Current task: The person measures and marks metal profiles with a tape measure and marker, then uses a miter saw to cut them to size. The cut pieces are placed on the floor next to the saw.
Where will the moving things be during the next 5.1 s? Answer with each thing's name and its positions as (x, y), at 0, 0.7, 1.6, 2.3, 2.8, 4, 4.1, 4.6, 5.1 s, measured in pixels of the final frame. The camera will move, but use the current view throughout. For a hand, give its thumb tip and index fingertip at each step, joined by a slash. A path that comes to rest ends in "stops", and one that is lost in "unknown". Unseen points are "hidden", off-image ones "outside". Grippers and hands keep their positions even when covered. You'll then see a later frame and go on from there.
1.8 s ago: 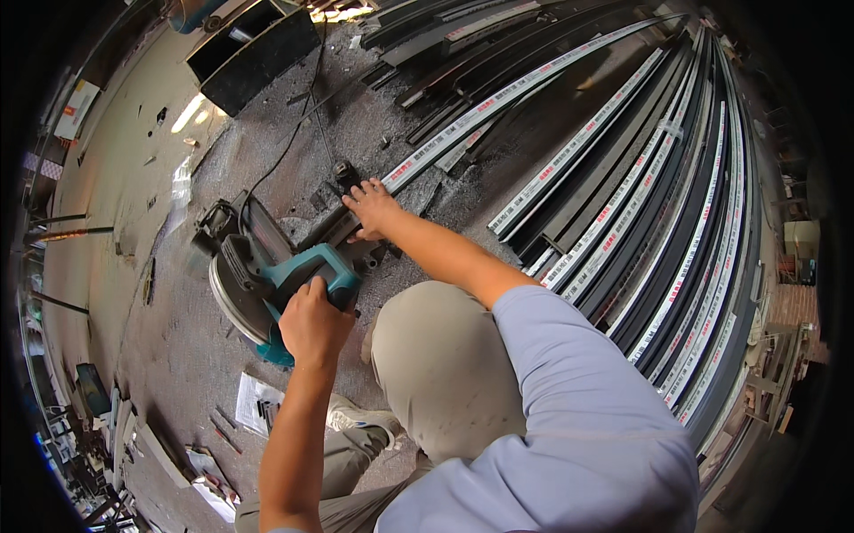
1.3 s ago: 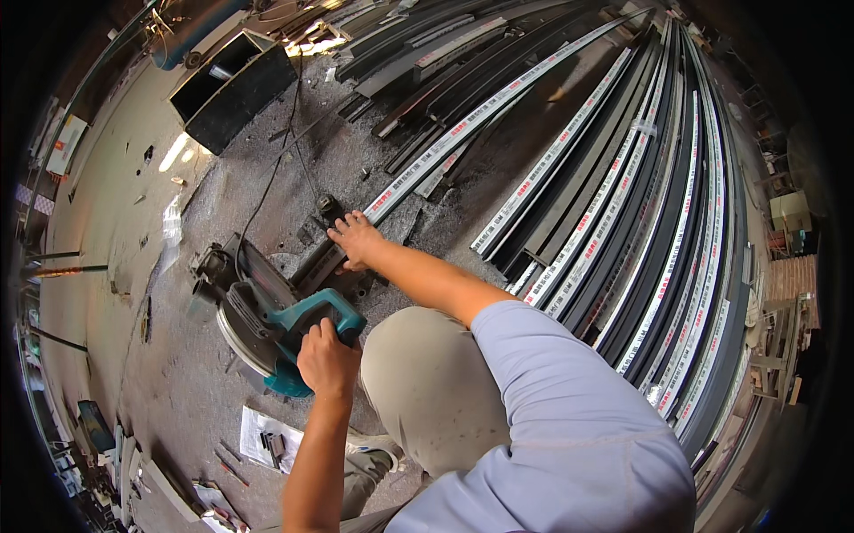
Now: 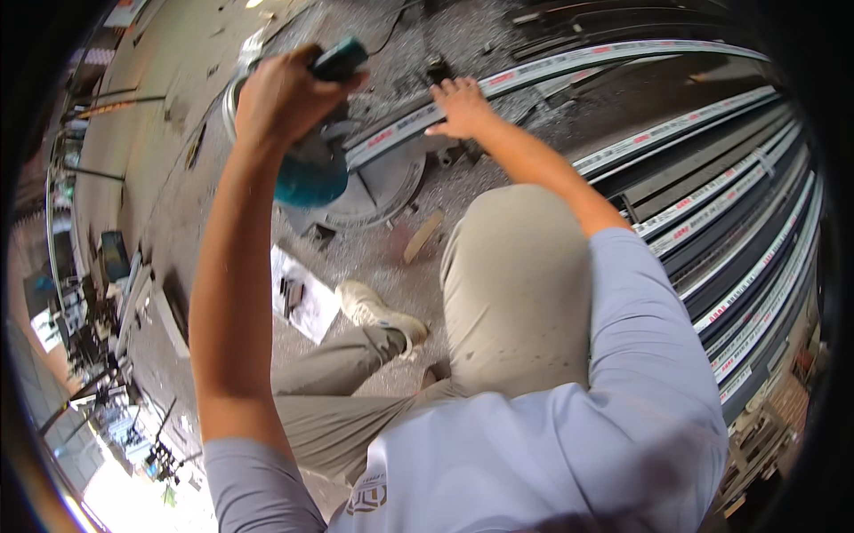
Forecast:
teal miter saw: (304, 149) (294, 148) (254, 168) stops
long metal profile with printed white film: (534, 72) (546, 100) (570, 103) (570, 103) (570, 103) (570, 103) (570, 103) (570, 103) (539, 117)
small metal offcut: hidden hidden (353, 160) (356, 160) (330, 175) (81, 171) (112, 177) hidden hidden
left hand: (363, 81)/(325, 65) (349, 57)/(315, 47) (323, 193)/(317, 194) (360, 171)/(348, 170) (329, 183)/(338, 181) (93, 155)/(84, 153) (116, 170)/(112, 163) (176, 290)/(181, 286) (162, 403)/(185, 385)
right hand: (430, 131)/(435, 86) (467, 159)/(470, 121) (608, 270)/(599, 240) (584, 290)/(576, 260) (601, 302)/(596, 275) (555, 302)/(553, 283) (553, 303)/(552, 286) (543, 240)/(539, 204) (544, 101)/(539, 76)

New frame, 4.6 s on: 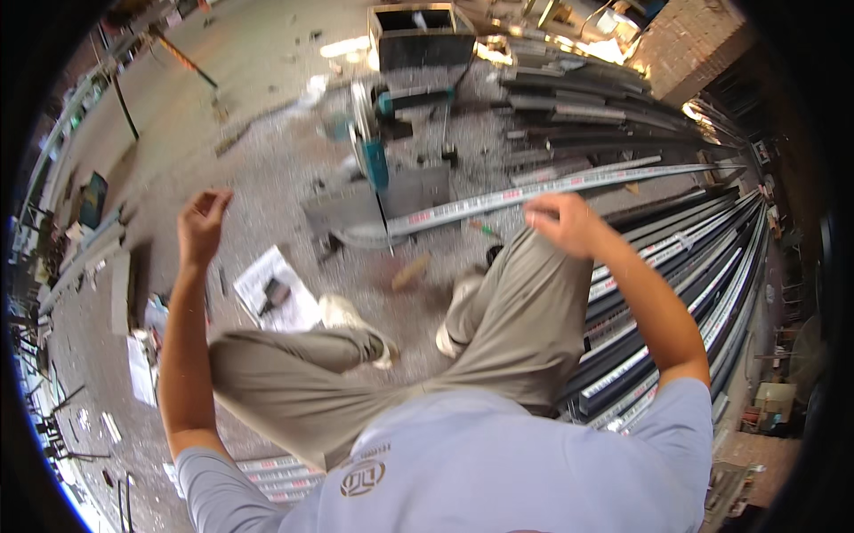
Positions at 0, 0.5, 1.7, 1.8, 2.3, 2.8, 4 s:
long metal profile with printed white film: (534, 192) (514, 200) (468, 204) (464, 204) (453, 205) (439, 194) (369, 207)
left hand: (224, 197)/(226, 199) (225, 212)/(243, 227) (274, 152)/(280, 165) (281, 151)/(287, 162) (292, 167)/(296, 173) (316, 154)/(322, 152) (412, 150)/(392, 165)
right hand: (530, 221)/(527, 208) (521, 185)/(520, 170) (510, 207)/(504, 189) (500, 209)/(497, 192) (506, 207)/(502, 186) (462, 205)/(462, 194) (500, 232)/(505, 226)

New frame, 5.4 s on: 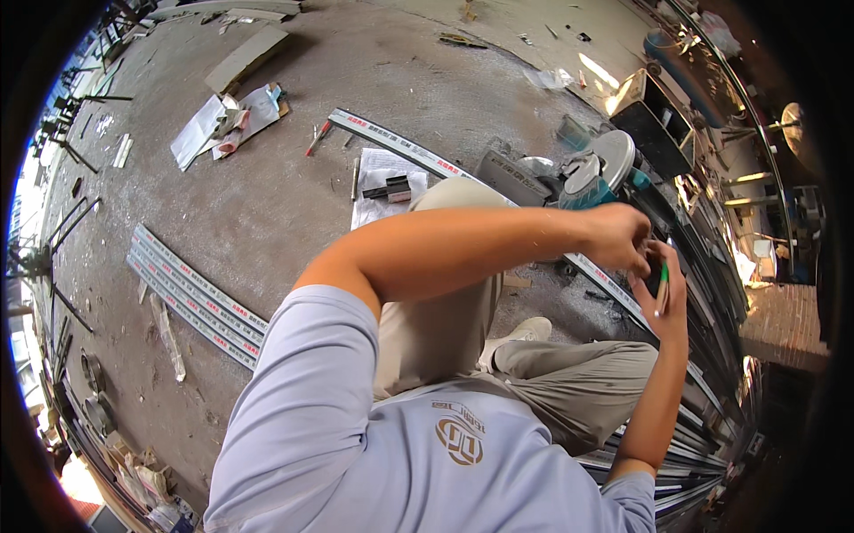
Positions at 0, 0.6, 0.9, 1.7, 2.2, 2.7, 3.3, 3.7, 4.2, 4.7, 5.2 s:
black tape measure with green blade: (651, 256) (650, 331) (616, 301) (608, 296) (606, 294) (599, 294) (588, 289) (592, 297) (592, 295) (587, 290) (579, 288)
green marker pen: (663, 284) (655, 336) (621, 302) (613, 297) (608, 294) (602, 294) (599, 283) (602, 295) (600, 294) (602, 285) (615, 273)
left hand: (644, 272)/(634, 249) (340, 94)/(344, 104) (405, 133)/(401, 145) (436, 158)/(416, 154) (444, 185)/(460, 167) (389, 162)/(409, 144) (545, 285)/(571, 267) (556, 288)/(578, 270) (553, 290)/(579, 270) (565, 283)/(585, 268) (572, 286)/(589, 274)
right hand: (637, 279)/(654, 248) (644, 330)/(650, 331) (612, 299)/(620, 301) (607, 293)/(619, 291) (598, 287)/(612, 291) (593, 286)/(606, 289) (592, 280)/(604, 285) (597, 289)/(605, 294) (598, 288)/(604, 293) (595, 279)/(604, 285) (609, 255)/(602, 257)

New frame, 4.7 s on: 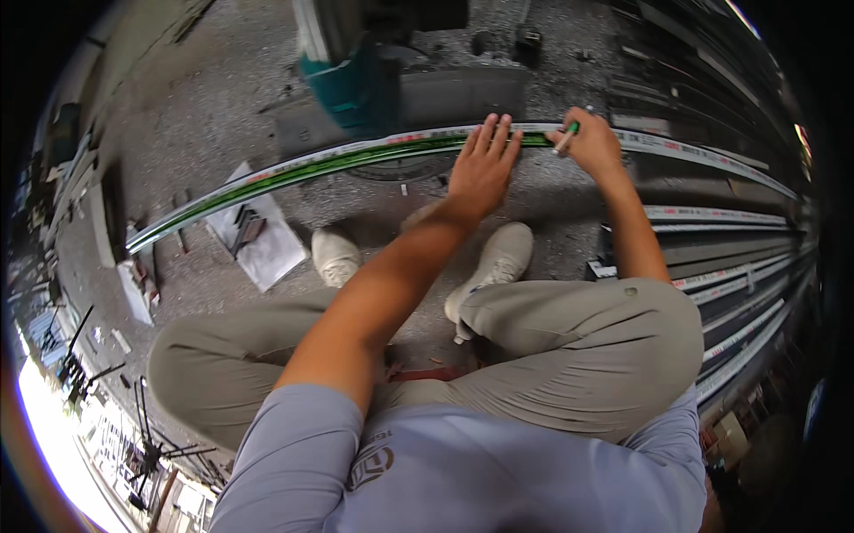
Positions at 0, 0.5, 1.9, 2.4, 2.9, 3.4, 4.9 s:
long metal profile with printed white film: (440, 133) (440, 133) (440, 133) (440, 133) (440, 133) (440, 133) (500, 135)
black tape measure with green blade: (560, 137) (550, 141) (578, 137) (580, 136) (581, 137) (582, 134) (543, 220)
green marker pen: (567, 136) (567, 123) (496, 110) (497, 111) (497, 113) (533, 120) (539, 202)
left hand: (505, 169)/(521, 130) (520, 164)/(535, 133) (514, 157)/(524, 142) (513, 156)/(523, 141) (513, 156)/(521, 142) (518, 155)/(533, 136) (300, 185)/(298, 155)
right hand: (550, 133)/(571, 132) (535, 100)/(530, 105) (476, 126)/(475, 123) (475, 126)/(473, 122) (475, 126)/(474, 122) (514, 109)/(509, 94) (537, 210)/(557, 184)

